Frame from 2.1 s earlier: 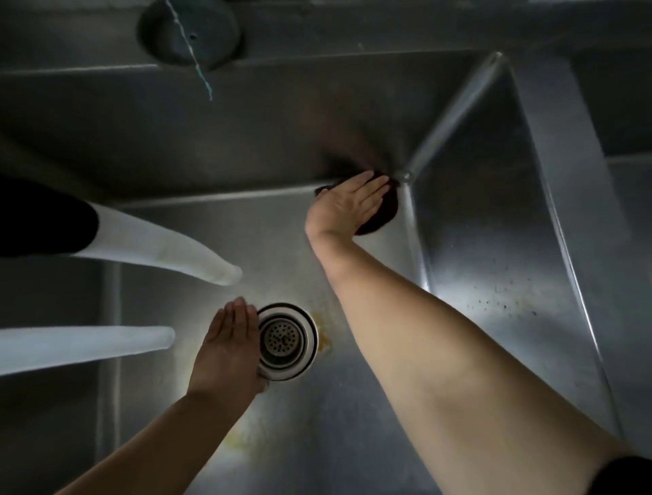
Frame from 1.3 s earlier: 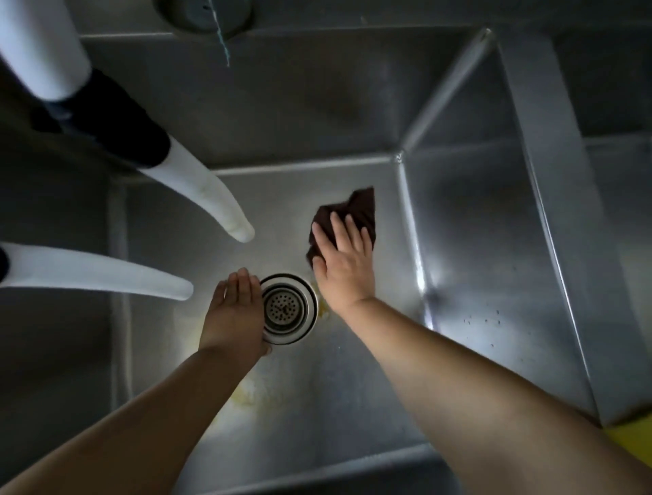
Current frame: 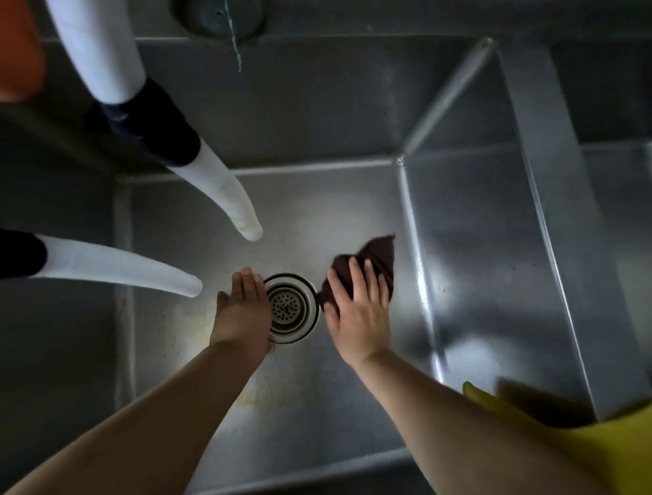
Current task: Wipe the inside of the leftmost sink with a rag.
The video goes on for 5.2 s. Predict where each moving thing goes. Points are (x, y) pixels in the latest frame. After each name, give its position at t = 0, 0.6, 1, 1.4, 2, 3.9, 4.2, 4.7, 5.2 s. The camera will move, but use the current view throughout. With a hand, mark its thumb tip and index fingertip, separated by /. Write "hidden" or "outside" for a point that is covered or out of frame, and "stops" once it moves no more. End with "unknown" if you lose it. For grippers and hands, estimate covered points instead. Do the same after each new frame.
dark brown rag: (360, 272) (366, 178) (394, 249) (415, 401) (341, 263) (212, 236) (203, 383) (200, 295) (167, 229)
left hand: (270, 341)/(254, 271) (272, 339)/(254, 271) (274, 341)/(255, 271) (270, 339)/(253, 273) (208, 334)/(188, 282) outside/(34, 380) outside/(30, 390) outside/(30, 388) outside/(25, 394)
right hand: (331, 304)/(334, 274) (341, 190)/(348, 169) (372, 277)/(381, 247) (382, 406)/(420, 377) (302, 278)/(324, 239) (196, 269)/(190, 236) (218, 445)/(189, 420) (204, 323)/(184, 307) (167, 258)/(159, 235)

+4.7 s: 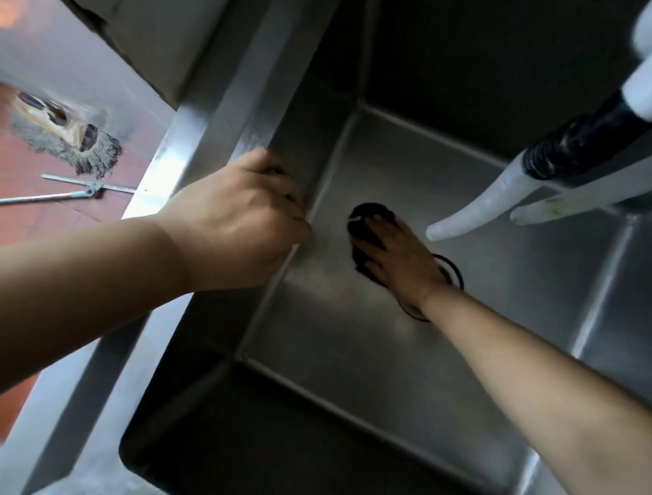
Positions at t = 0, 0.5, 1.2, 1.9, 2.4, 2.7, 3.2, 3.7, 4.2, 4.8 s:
dark brown rag: (373, 237) (382, 169) (371, 127) (316, 234) (254, 331) (250, 348) (418, 424) (292, 287) (531, 383) (309, 347)
left hand: (294, 236)/(295, 241) (295, 235)/(294, 243) (288, 236)/(292, 243) (293, 236)/(305, 240) (281, 234)/(308, 235) (279, 232)/(306, 235) (285, 229)/(312, 231) (280, 233)/(311, 234) (283, 233)/(309, 234) (286, 230)/(311, 233)
right hand: (364, 261)/(354, 238) (368, 192)/(370, 170) (361, 139)/(367, 108) (293, 275)/(294, 245) (265, 373)/(242, 353) (271, 382)/(244, 367) (458, 477)/(403, 443) (278, 337)/(280, 299) (500, 412)/(528, 376) (307, 379)/(281, 354)

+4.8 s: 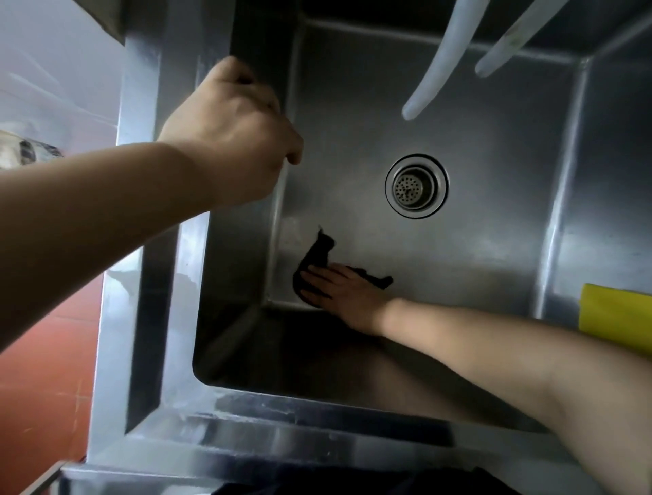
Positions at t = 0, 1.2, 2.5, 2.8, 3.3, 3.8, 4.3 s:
dark brown rag: (324, 272) (382, 338) (439, 189) (417, 183) (410, 185) (458, 154) (416, 174)
left hand: (272, 146)/(296, 144) (273, 145)/(295, 143) (392, 226)/(405, 192) (394, 228)/(406, 190) (390, 223)/(409, 188) (394, 228)/(414, 193) (388, 226)/(406, 195)
right hand: (331, 298)/(301, 285) (365, 331)/(357, 317) (438, 204)/(434, 179) (424, 193)/(415, 185) (406, 194)/(402, 191) (463, 168)/(458, 159) (416, 218)/(410, 206)

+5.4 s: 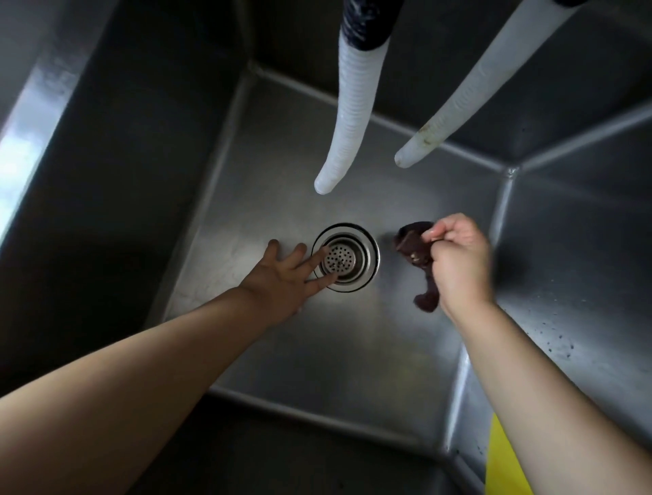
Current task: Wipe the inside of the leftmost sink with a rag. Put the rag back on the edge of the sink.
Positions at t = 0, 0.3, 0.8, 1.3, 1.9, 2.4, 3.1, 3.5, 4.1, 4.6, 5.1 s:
dark brown rag: (420, 257) (346, 269) (357, 287) (416, 283) (339, 322) (453, 308) (421, 413) outside hidden hidden hidden
left hand: (304, 301)/(338, 267) (302, 299)/(335, 268) (304, 300)/(336, 268) (276, 273)/(300, 239) (267, 281)/(290, 243) (260, 292)/(285, 255) (200, 343)/(257, 265) outside unknown
right hand: (438, 256)/(424, 230) (351, 277)/(339, 258) (365, 285)/(354, 282) (386, 287)/(417, 254) (342, 364)/(323, 336) (425, 322)/(439, 296) (390, 407)/(422, 365) unknown

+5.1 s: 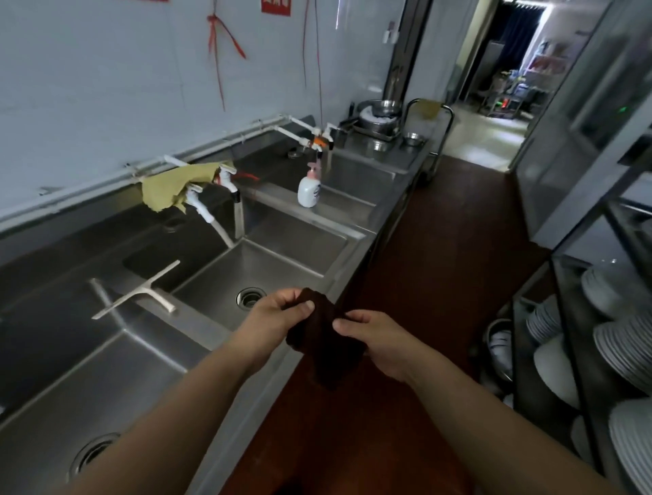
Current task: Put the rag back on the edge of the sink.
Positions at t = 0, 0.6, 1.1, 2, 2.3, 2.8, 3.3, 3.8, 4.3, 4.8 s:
dark brown rag: (326, 335) (415, 239) (443, 199) (422, 155) (415, 146) (404, 140) (378, 130) (372, 132) (383, 142) (394, 160)
left hand: (311, 305)/(319, 308) (398, 229)/(396, 220) (431, 179)/(432, 167) (419, 156)/(418, 158) (408, 150)/(409, 153) (398, 143)/(404, 148) (374, 134)/(371, 135) (372, 135)/(365, 128) (378, 139)/(378, 136) (387, 152)/(382, 151)
right hand: (329, 328)/(328, 324) (424, 227)/(425, 231) (448, 187)/(443, 196) (423, 147)/(421, 145) (418, 139)/(417, 135) (403, 130)/(400, 128) (382, 126)/(381, 122) (376, 131)/(368, 126) (381, 140)/(382, 138) (399, 160)/(403, 155)

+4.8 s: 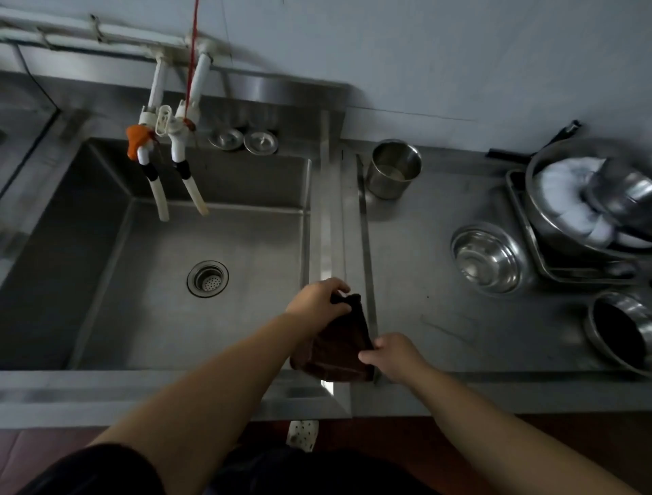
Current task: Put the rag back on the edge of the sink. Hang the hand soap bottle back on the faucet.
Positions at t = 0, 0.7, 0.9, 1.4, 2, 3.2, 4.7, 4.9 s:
dark brown rag: (336, 342) (334, 342) (334, 339) (323, 332) (324, 344) hidden (294, 347) (294, 347)
white hand soap bottle with pink pump: outside outside outside outside outside outside (120, 240) (221, 240)
left hand: (349, 306)/(349, 291) (324, 331)/(300, 316) (315, 338)/(302, 333) (289, 333)/(294, 317) (282, 339)/(296, 320) outside outside (13, 197)/(12, 183)
right hand: (359, 357)/(376, 362) (352, 333)/(361, 326) (347, 327)/(356, 318) (341, 326)/(342, 311) (341, 330)/(341, 316) outside (8, 200)/(22, 178) (145, 203)/(155, 184)

